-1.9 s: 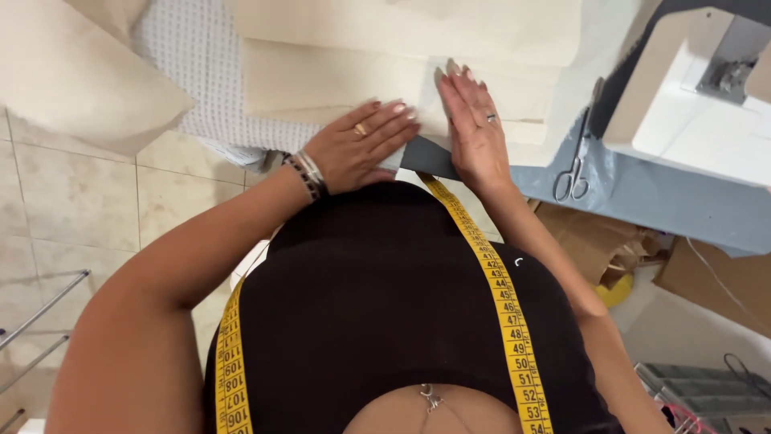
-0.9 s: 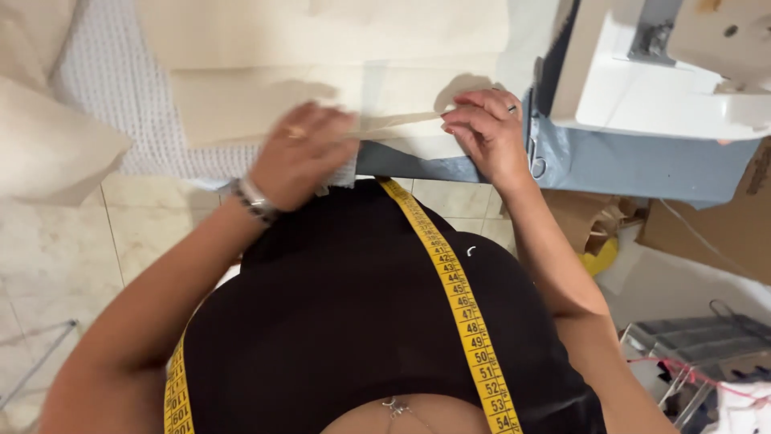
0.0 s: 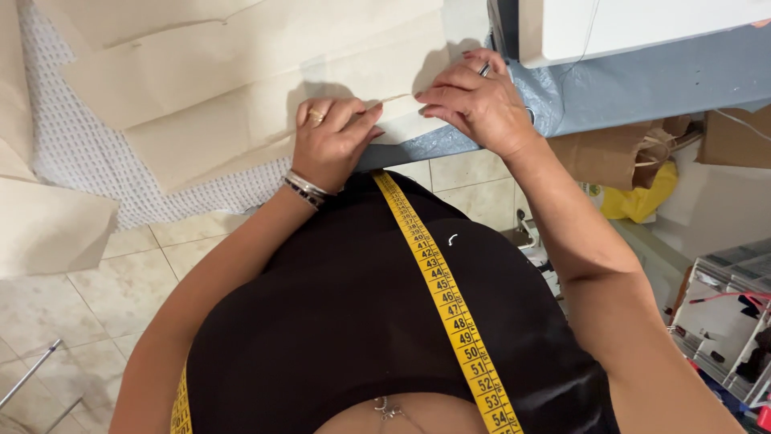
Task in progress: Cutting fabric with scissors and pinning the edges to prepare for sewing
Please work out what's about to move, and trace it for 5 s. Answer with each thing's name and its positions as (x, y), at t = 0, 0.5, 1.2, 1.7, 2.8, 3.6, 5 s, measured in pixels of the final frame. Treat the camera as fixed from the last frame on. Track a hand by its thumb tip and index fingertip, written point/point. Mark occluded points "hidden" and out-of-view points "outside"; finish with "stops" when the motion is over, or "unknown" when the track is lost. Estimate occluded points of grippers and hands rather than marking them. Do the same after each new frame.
cream pleated fabric piece: (253, 72) (257, 75) (254, 76) (253, 79) (256, 75) (265, 97) (275, 90)
left hand: (383, 125)/(378, 106) (390, 121)/(388, 116) (392, 124)/(379, 124) (382, 107)/(367, 115) (392, 126)/(392, 114) (338, 135)/(342, 129) (301, 131)/(290, 143)
right hand: (423, 114)/(419, 92) (422, 119)/(422, 107) (429, 119)/(429, 106) (423, 96)/(442, 89) (392, 173)/(391, 99) (367, 110)/(358, 101) (344, 123)/(353, 127)

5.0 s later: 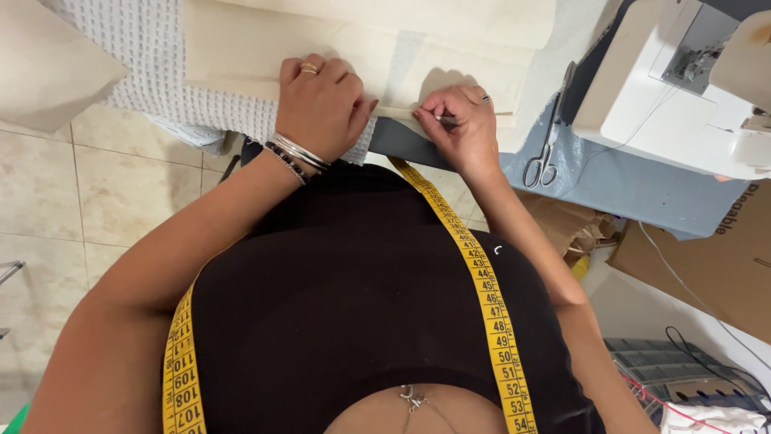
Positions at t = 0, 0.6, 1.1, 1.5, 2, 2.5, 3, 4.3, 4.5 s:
cream pleated fabric piece: (367, 46) (370, 41) (371, 44) (372, 42) (364, 42) (359, 47) (359, 33) outside (356, 3)
left hand: (370, 96)/(350, 102) (324, 115)/(325, 102) (325, 107)/(309, 105) (317, 92)/(298, 88) (379, 135)/(395, 116) (388, 133)/(416, 109) (401, 135)/(421, 116) (430, 130)/(428, 113) (439, 119)/(432, 110)
right hand: (416, 108)/(426, 117) (415, 109)/(428, 117) (415, 111)/(426, 117) (416, 110)/(428, 118) (413, 109)/(425, 113) (467, 106)/(479, 110) (406, 179)/(428, 113) (444, 119)/(448, 115) (446, 115)/(450, 110)

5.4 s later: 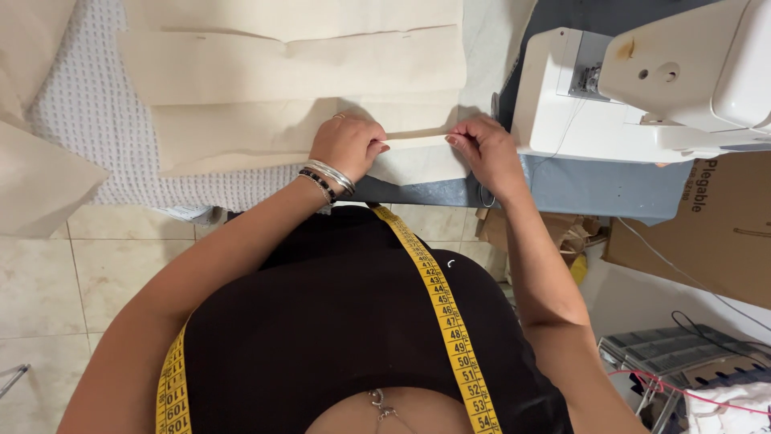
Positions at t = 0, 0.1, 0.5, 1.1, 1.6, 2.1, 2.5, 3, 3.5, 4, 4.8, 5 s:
cream pleated fabric piece: (299, 75) (297, 75) (295, 41) (305, 53) (300, 58) (293, 52) (289, 47) (310, 52) (316, 44) (320, 48) (309, 45) (310, 48)
small sewing pin: hidden hidden hidden hidden outside outside (462, 126) (427, 140) (420, 141) (440, 148) (418, 149) hidden
left hand: (381, 146)/(379, 148) (382, 146)/(378, 149) (403, 151)/(392, 148) (410, 150)/(396, 147) (406, 149)/(393, 150) (406, 149)/(400, 148) (399, 143)/(404, 138) (400, 141)/(401, 136) (404, 143)/(405, 138) (402, 145)/(408, 137) (396, 147)/(407, 150) (396, 147)/(410, 150)
right hand: (448, 137)/(451, 138) (448, 136)/(453, 138) (450, 137)/(452, 133) outside outside outside (472, 120)/(473, 124) (430, 142)/(434, 143) (424, 142)/(428, 142) (438, 146)/(439, 145) (418, 148)/(420, 147) (422, 154)/(429, 139)

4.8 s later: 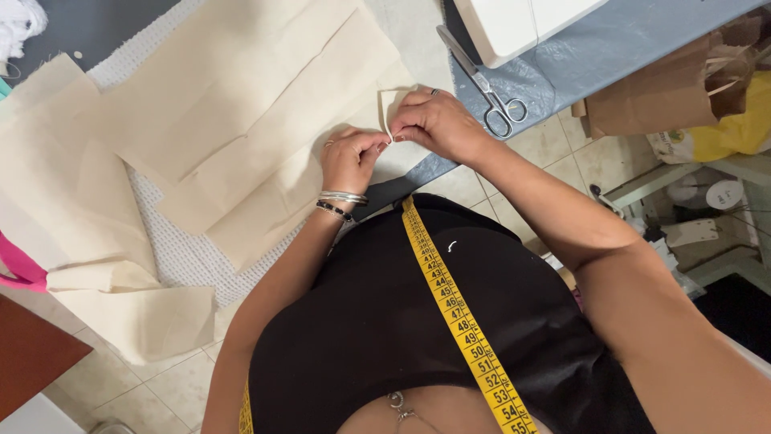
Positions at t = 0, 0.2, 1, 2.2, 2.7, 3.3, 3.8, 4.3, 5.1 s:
cream pleated fabric piece: (253, 127) (253, 130) (281, 172) (291, 171) (290, 171) (283, 166) (276, 169) (274, 169) (282, 168)
left hand: (383, 144)/(392, 140) (381, 144)/(394, 139) (305, 212)/(300, 210) (297, 210)/(290, 221) (306, 212)/(290, 224) (273, 248)/(265, 242) (257, 246)/(252, 256) (258, 255)/(238, 248) (264, 230)/(248, 248)
right hand: (390, 138)/(392, 135) (393, 143)/(392, 125) (352, 175)/(340, 170) (334, 186)/(335, 185) (323, 196)/(307, 206) (283, 234)/(276, 231) (284, 228)/(281, 230) (282, 226)/(272, 239) (279, 228)/(267, 240)

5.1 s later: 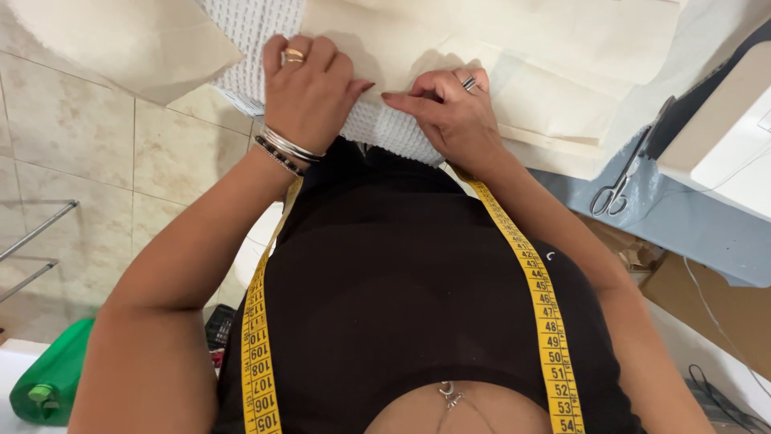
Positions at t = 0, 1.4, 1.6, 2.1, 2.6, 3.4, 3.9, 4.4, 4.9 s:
cream pleated fabric piece: (482, 58) (487, 56) (487, 59) (493, 56) (490, 57) (462, 57) (460, 56) (463, 61) (475, 63)
left hand: (372, 78)/(336, 75) (400, 161)/(403, 108) (386, 154)/(373, 88) (355, 133)/(319, 69) (359, 96)/(346, 87) (349, 82)/(328, 73) (540, 152)/(535, 132) (541, 145)/(536, 143) (556, 153)/(576, 138)
right hand: (407, 101)/(388, 101) (412, 104)/(406, 111) (412, 102)/(387, 100) (415, 105)/(391, 101) (412, 105)/(390, 98) (505, 119)/(499, 109) (566, 153)/(581, 145) (568, 159)/(579, 157) (610, 140)/(614, 133)

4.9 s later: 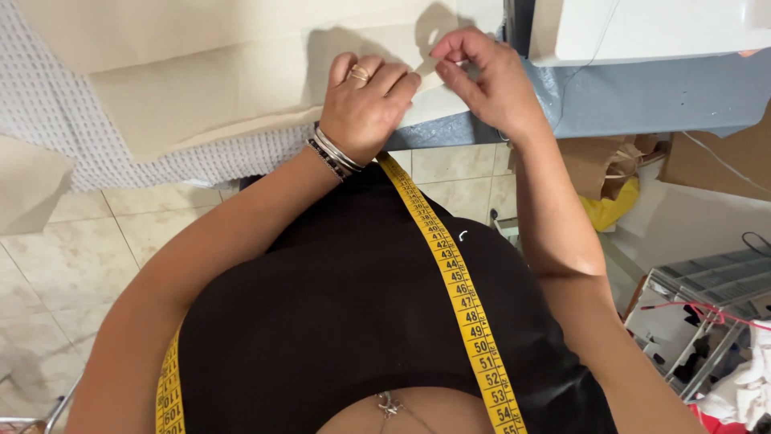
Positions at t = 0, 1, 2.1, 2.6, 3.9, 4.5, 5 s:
cream pleated fabric piece: (265, 60) (249, 30) (261, 59) (263, 59) (254, 53) (255, 42) (257, 20)
small sewing pin: hidden (407, 66) (467, 46) (467, 46) (466, 38) (432, 89) hidden
left hand: (412, 101)/(413, 78) (398, 63)/(403, 70) (399, 111)/(399, 108) (405, 95)/(381, 91) (403, 119)/(422, 85) (417, 103)/(424, 89) (409, 82)/(410, 85)
right hand: (440, 65)/(438, 57) (406, 69)/(419, 67) (430, 110)/(432, 99) (425, 87)/(448, 90) (472, 41)/(483, 38) (434, 92)/(437, 86) (449, 76)/(452, 66)

